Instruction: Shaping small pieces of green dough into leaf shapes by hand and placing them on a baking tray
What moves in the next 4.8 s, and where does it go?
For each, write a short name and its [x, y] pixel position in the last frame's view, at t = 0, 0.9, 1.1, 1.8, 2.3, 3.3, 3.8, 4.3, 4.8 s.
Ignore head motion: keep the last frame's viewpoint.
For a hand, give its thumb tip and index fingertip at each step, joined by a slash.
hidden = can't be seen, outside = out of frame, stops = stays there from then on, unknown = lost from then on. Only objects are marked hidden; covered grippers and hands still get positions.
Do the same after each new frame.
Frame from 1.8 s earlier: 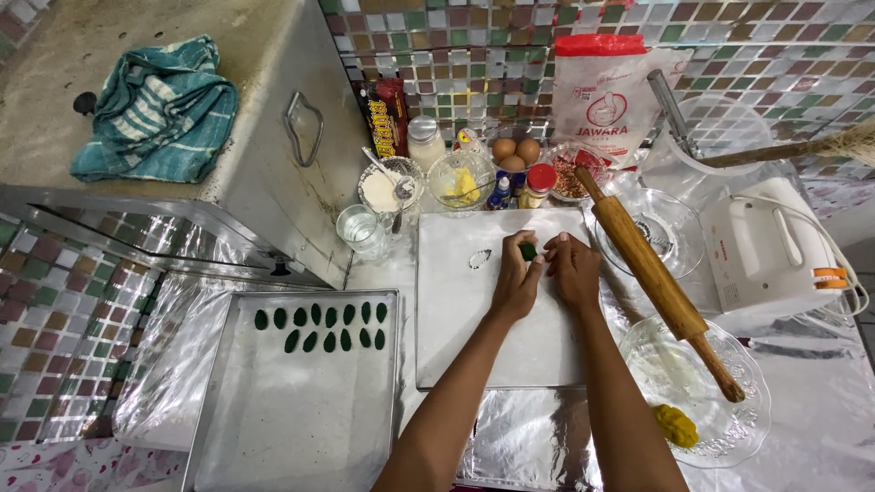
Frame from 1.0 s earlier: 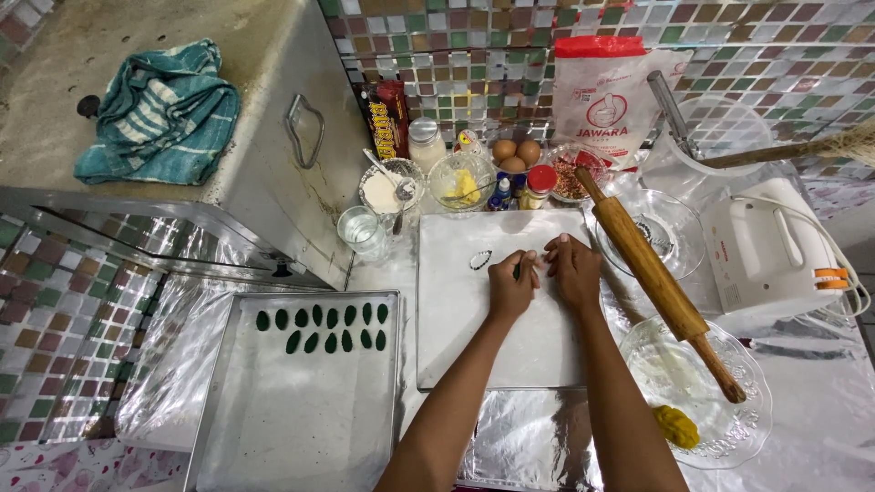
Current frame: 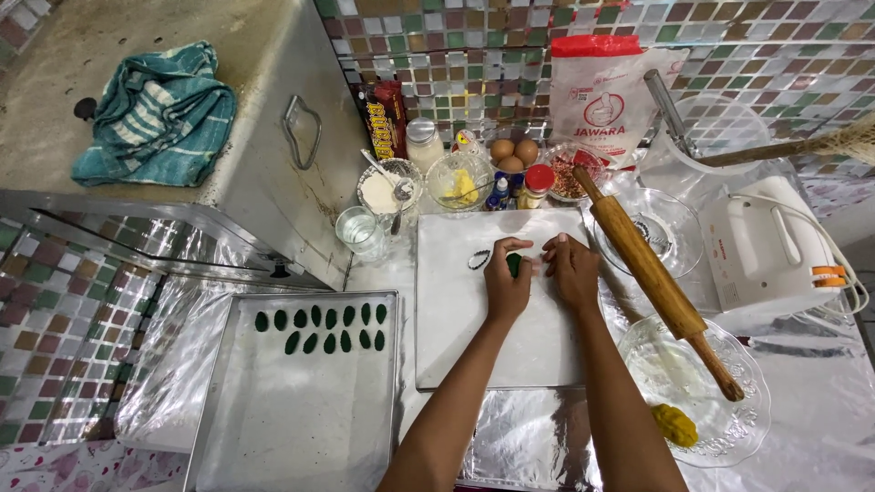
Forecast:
left hand: [526, 259]/[527, 246] [531, 258]/[529, 245] [548, 257]/[525, 227] [537, 254]/[542, 285] [534, 258]/[531, 236] [527, 250]/[532, 281] [527, 248]/[515, 228] [521, 256]/[527, 234] [535, 251]/[536, 277]

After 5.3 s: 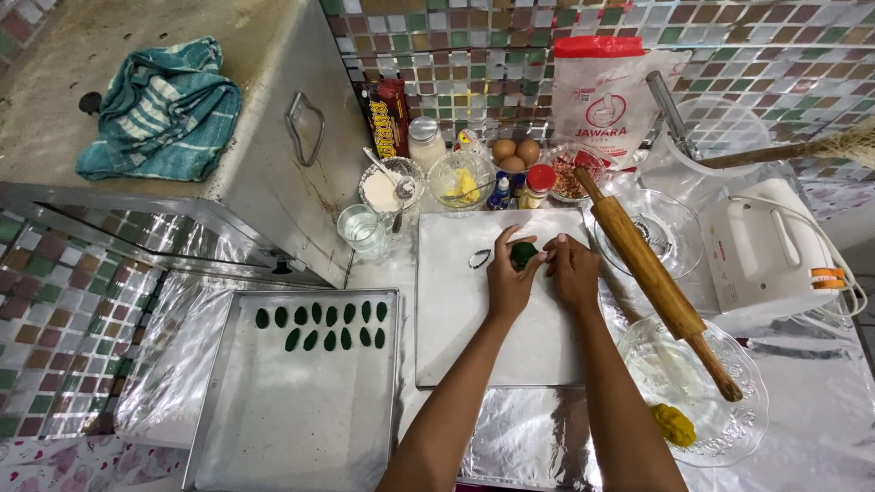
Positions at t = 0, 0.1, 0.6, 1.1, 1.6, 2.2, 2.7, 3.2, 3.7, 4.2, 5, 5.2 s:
lump of dark green dough: [522, 254] [523, 257] [518, 267] [521, 270] [516, 264] [524, 276] [524, 259] [521, 273] [526, 253] [524, 265] [529, 258] [525, 265]
left hand: [542, 253]/[516, 228] [542, 251]/[531, 240] [529, 253]/[535, 247] [537, 253]/[533, 273] [531, 256]/[529, 252] [538, 253]/[531, 288] [542, 255]/[524, 237] [540, 253]/[541, 282] [533, 254]/[528, 242] [537, 250]/[543, 241] [543, 257]/[533, 233] [538, 261]/[540, 244]

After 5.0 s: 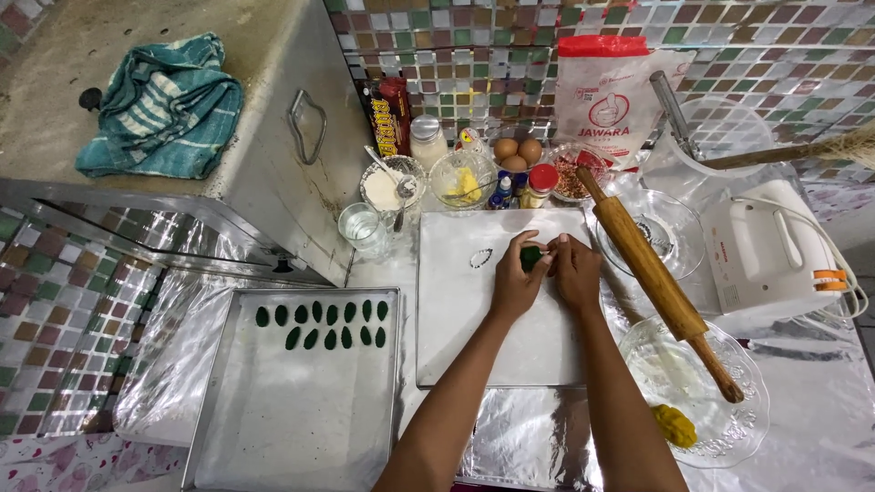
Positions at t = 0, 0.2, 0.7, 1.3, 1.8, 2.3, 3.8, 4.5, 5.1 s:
lump of dark green dough: [530, 257] [527, 265] [521, 275] [528, 255] [526, 274] [528, 259] [524, 249] [519, 254] [521, 273]
left hand: [545, 256]/[535, 232] [539, 261]/[542, 243] [534, 250]/[540, 283] [541, 255]/[533, 237] [550, 258]/[547, 285] [541, 255]/[540, 254] [537, 252]/[523, 228] [527, 250]/[529, 233] [534, 250]/[536, 284]

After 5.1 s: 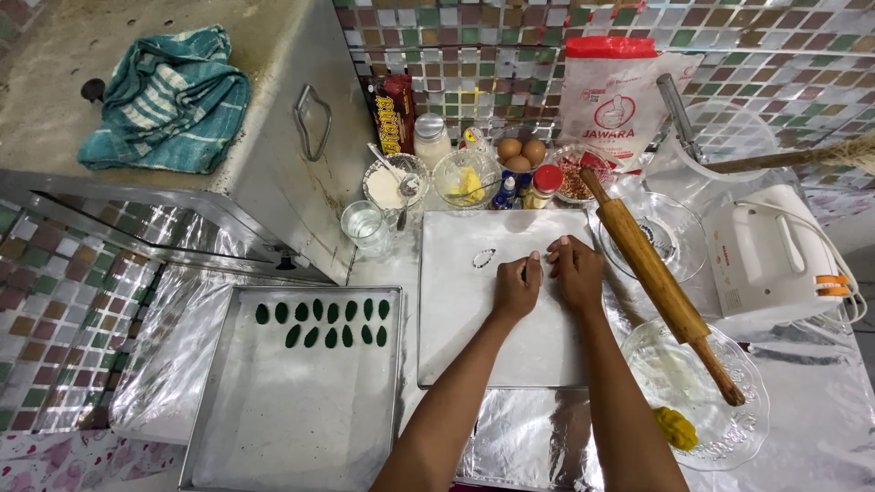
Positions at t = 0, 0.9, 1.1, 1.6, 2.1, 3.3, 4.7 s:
lump of dark green dough: [524, 273] [519, 264] [521, 272] [512, 249] [517, 262] [522, 263] [518, 269]
left hand: [536, 250]/[538, 285] [539, 253]/[545, 241] [548, 254]/[538, 284] [523, 249]/[517, 233] [530, 256]/[534, 238] [531, 254]/[539, 233] [541, 250]/[543, 276]

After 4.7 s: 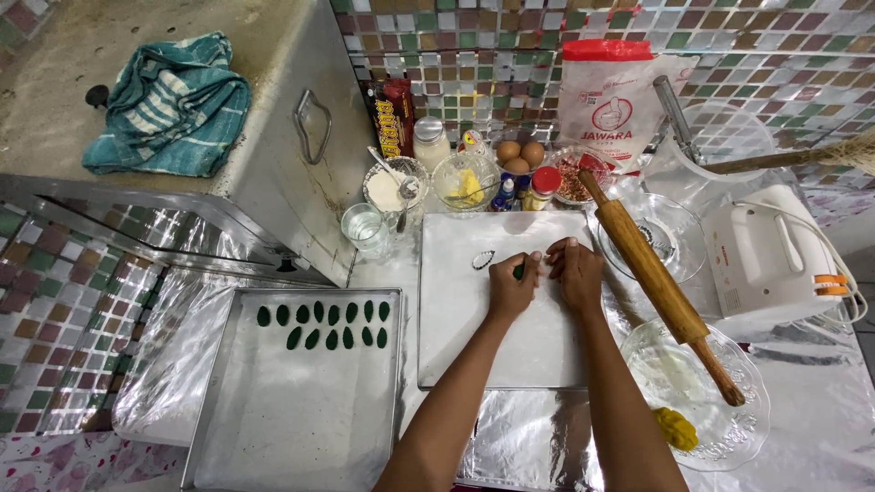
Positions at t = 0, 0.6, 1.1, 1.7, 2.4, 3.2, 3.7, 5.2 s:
lump of dark green dough: [518, 271] [523, 254] [522, 267] [522, 274] [522, 265] [529, 255] [525, 263] [519, 262]
left hand: [541, 252]/[542, 277] [532, 252]/[524, 227] [531, 259]/[532, 238] [536, 252]/[536, 285] [538, 257]/[535, 245] [542, 262]/[536, 246] [542, 252]/[540, 244] [532, 250]/[537, 237]

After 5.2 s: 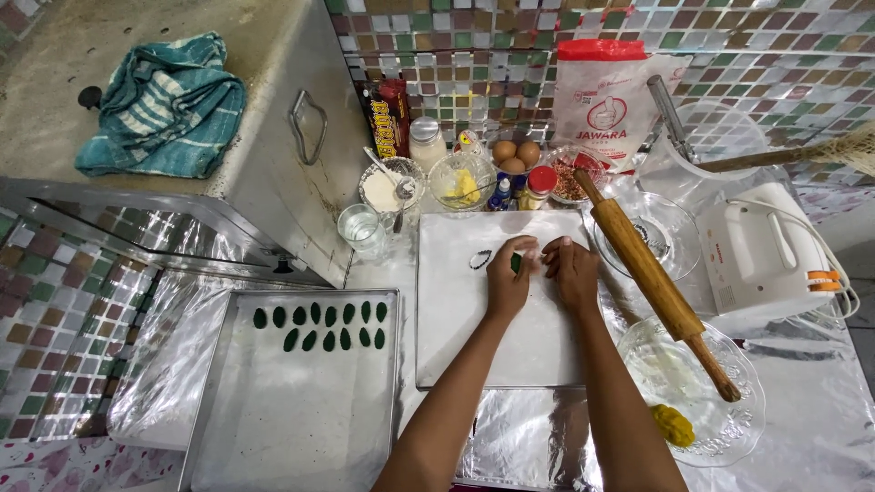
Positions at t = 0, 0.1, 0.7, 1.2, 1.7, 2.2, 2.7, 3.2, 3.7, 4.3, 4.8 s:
left hand: [528, 250]/[533, 238] [538, 252]/[541, 274] [527, 250]/[510, 231] [539, 251]/[541, 274] [531, 252]/[540, 264] [532, 264]/[528, 236] [534, 261]/[539, 259] [531, 253]/[541, 263] [528, 248]/[511, 231] [536, 251]/[540, 248] [539, 260]/[534, 248]

